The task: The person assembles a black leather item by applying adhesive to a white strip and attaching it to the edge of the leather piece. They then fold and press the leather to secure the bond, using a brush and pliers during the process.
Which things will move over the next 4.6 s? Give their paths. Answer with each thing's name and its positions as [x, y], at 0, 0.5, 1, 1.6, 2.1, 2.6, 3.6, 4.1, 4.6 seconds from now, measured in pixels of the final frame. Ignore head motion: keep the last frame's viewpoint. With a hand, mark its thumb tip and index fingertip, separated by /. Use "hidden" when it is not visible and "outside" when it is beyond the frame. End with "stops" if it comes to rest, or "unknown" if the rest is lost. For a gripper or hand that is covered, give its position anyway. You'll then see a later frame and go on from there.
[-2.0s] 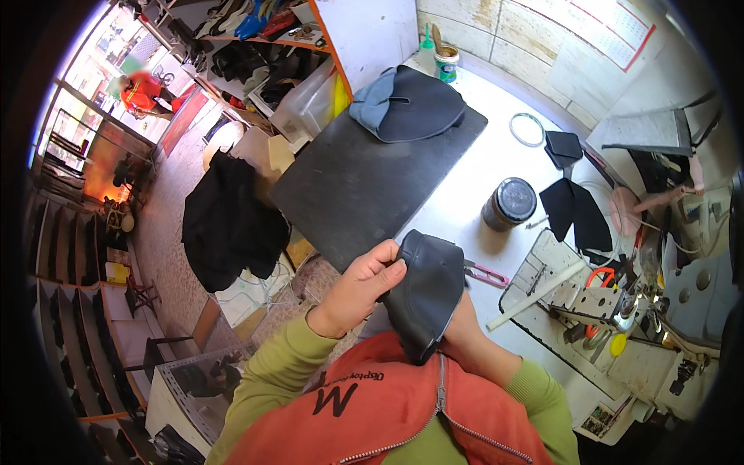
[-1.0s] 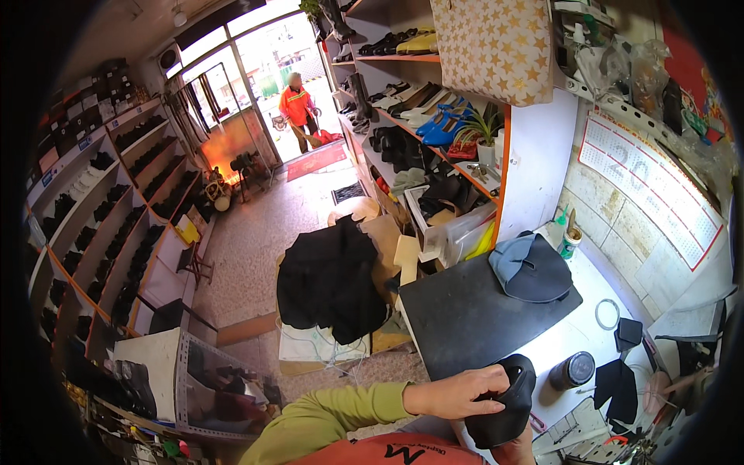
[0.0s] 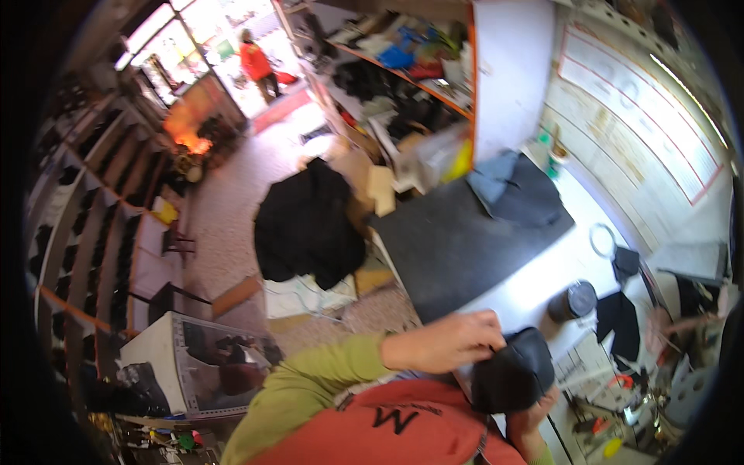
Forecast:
left hand: [484, 355]/[497, 349] [486, 352]/[490, 344] [497, 362]/[498, 338] [499, 365]/[494, 342] [499, 370]/[497, 344] [497, 370]/[504, 336] [505, 363]/[500, 352] [508, 367]/[507, 354] [496, 357]/[496, 349]
right hand: [519, 375]/[518, 371] [525, 374]/[515, 359] [514, 372]/[508, 354] [514, 372]/[510, 357] [507, 376]/[507, 355] [509, 382]/[513, 356] [490, 385]/[506, 358] [490, 390]/[505, 366] [488, 392]/[490, 378]

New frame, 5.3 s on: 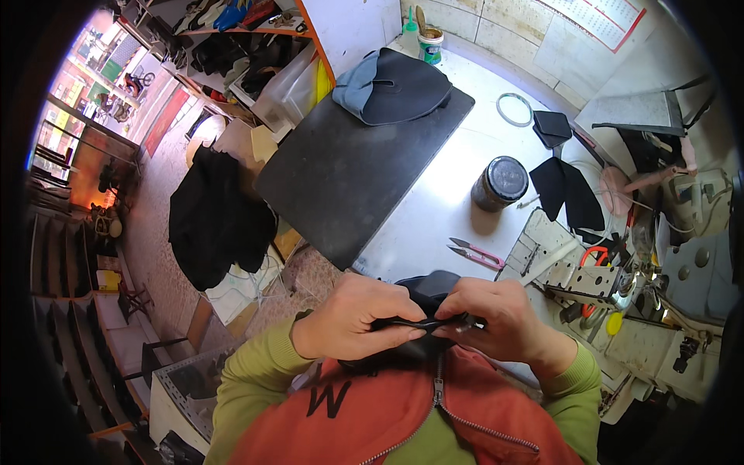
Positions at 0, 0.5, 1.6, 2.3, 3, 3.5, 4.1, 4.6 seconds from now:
black leather shoe upper: [423, 320] [424, 341] [433, 367] [429, 335] [408, 358] [418, 283] [423, 266] [421, 275]
small thin metal tool: [467, 328] hidden hidden [487, 314] [453, 341] [453, 310] [449, 345] [476, 295]
left hand: [416, 333]/[418, 321] [415, 349]/[409, 336] [422, 358]/[405, 352] [432, 335]/[443, 317] [426, 343]/[421, 332] [415, 313]/[411, 303] [413, 321]/[423, 309] [400, 248]/[399, 249]
right hand: [441, 334]/[443, 315] [446, 351]/[454, 335] [451, 363]/[462, 345] [467, 331]/[474, 313] [443, 349]/[451, 332] [446, 320]/[463, 306] [455, 318]/[454, 314] [448, 306]/[475, 274]

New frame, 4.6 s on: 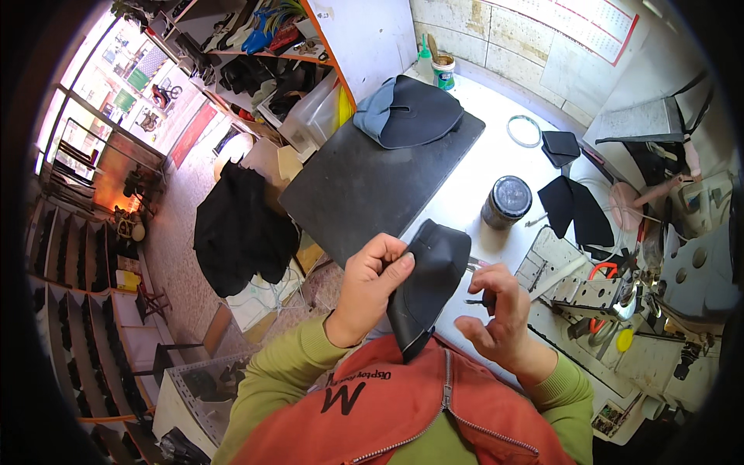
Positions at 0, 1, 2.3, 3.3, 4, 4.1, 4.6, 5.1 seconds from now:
black leather shoe upper: [427, 282] [412, 276] [450, 275] [451, 289] [462, 297] [462, 299] [470, 301] [461, 289]
small thin metal tool: [475, 302] [461, 292] hidden hidden hidden hidden hidden hidden
left hand: [408, 258]/[408, 259] [382, 236]/[395, 239] [426, 271]/[410, 267] [440, 296]/[418, 275] [453, 308]/[429, 283] [452, 309]/[427, 283] [459, 308]/[440, 288] [446, 281]/[441, 278]
right hand: [450, 311]/[475, 282] [469, 300]/[465, 294] [464, 294]/[460, 273] [464, 279]/[446, 267] [481, 282]/[459, 271] [482, 286]/[462, 274] [487, 281]/[461, 269] [462, 307]/[465, 281]

